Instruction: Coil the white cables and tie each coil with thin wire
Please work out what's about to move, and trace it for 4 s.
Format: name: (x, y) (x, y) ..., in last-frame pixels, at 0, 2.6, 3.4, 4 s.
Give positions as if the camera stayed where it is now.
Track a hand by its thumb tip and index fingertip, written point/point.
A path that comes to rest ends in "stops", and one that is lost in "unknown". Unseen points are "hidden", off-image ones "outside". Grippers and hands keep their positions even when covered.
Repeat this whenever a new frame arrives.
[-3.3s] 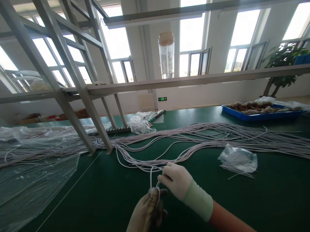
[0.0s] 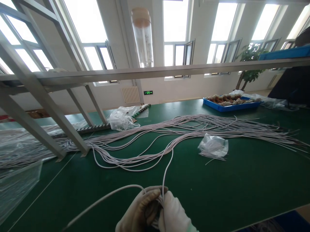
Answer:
white cable coil: (157, 209) (167, 193) (170, 201) (168, 197)
thin white tie wire: hidden (207, 162) (176, 186) (171, 201)
left hand: (154, 191)/(161, 190) (163, 186)/(161, 178) (162, 193)/(160, 184) (163, 194)/(162, 181)
right hand: (167, 207)/(162, 201) (212, 156)/(209, 160) (181, 181)/(174, 184) (177, 203)/(165, 181)

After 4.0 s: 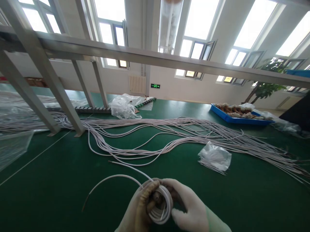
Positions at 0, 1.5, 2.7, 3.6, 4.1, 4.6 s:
white cable coil: (159, 204) (158, 204) (156, 201) (154, 206) (152, 210) (150, 207)
thin white tie wire: (163, 210) (166, 183) (160, 187) (157, 190) (160, 195) (160, 190)
left hand: (153, 197)/(155, 182) (158, 196)/(158, 184) (162, 187)/(159, 182) unknown
right hand: (169, 215)/(160, 185) (166, 195)/(159, 182) (162, 180)/(159, 186) (158, 191)/(157, 192) (161, 204)/(167, 203) (161, 183)/(163, 195)

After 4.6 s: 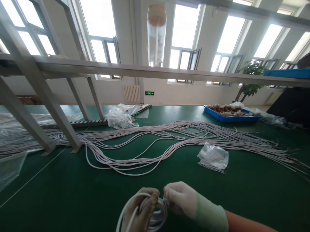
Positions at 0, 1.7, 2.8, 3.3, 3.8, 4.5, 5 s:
white cable coil: (155, 214) hidden (150, 208) (154, 198) (167, 181) (162, 186) (151, 200)
thin white tie wire: (164, 197) (163, 202) (157, 193) (158, 203) (159, 192) hidden hidden
right hand: (164, 189)/(167, 201) (166, 200)/(170, 211) (158, 221)/(154, 218) (159, 199)/(154, 197) (177, 178)/(170, 177) (170, 184)/(163, 181) (159, 193)/(151, 193)

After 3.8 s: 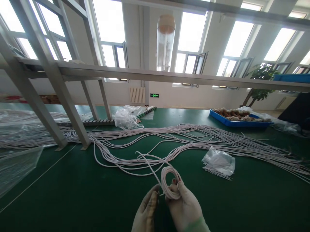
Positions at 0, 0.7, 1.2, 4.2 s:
white cable coil: (171, 183) (166, 188) (155, 201) (158, 214)
left hand: (154, 192)/(156, 190) (162, 193)/(163, 197) (157, 187)/(156, 191) (157, 195)/(160, 197)
right hand: (181, 181)/(174, 179) (174, 186)/(167, 183) (163, 194)/(155, 194) (202, 177)/(197, 177)

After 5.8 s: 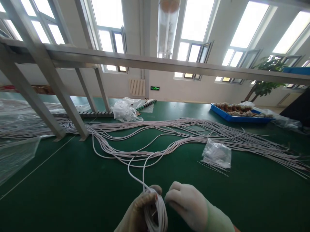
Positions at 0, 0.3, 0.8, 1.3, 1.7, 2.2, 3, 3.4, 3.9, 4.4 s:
white cable coil: (156, 213) (158, 211) (158, 202) (156, 202) (158, 206) (159, 208) (154, 209) (154, 211) (154, 206) (153, 205)
thin white tie wire: (162, 204) (157, 208) (163, 195) (167, 183) (168, 181) (166, 188) (159, 190) (160, 196) (162, 197) (160, 190)
left hand: (151, 191)/(155, 192) (155, 193)/(160, 191) (157, 192)/(157, 187) (153, 190)/(158, 188) (161, 195)/(163, 190) (158, 198)/(161, 192) (154, 194)/(157, 191) (150, 195)/(159, 187) (163, 199)/(160, 183) (158, 192)/(157, 180)
right hand: (172, 204)/(165, 205) (171, 201)/(164, 200) (158, 208)/(158, 178) (162, 194)/(160, 180) (165, 199)/(161, 196) (165, 198)/(159, 199) (172, 177)/(164, 174) (159, 197)/(163, 199) (164, 195)/(167, 202) (166, 189)/(164, 187)

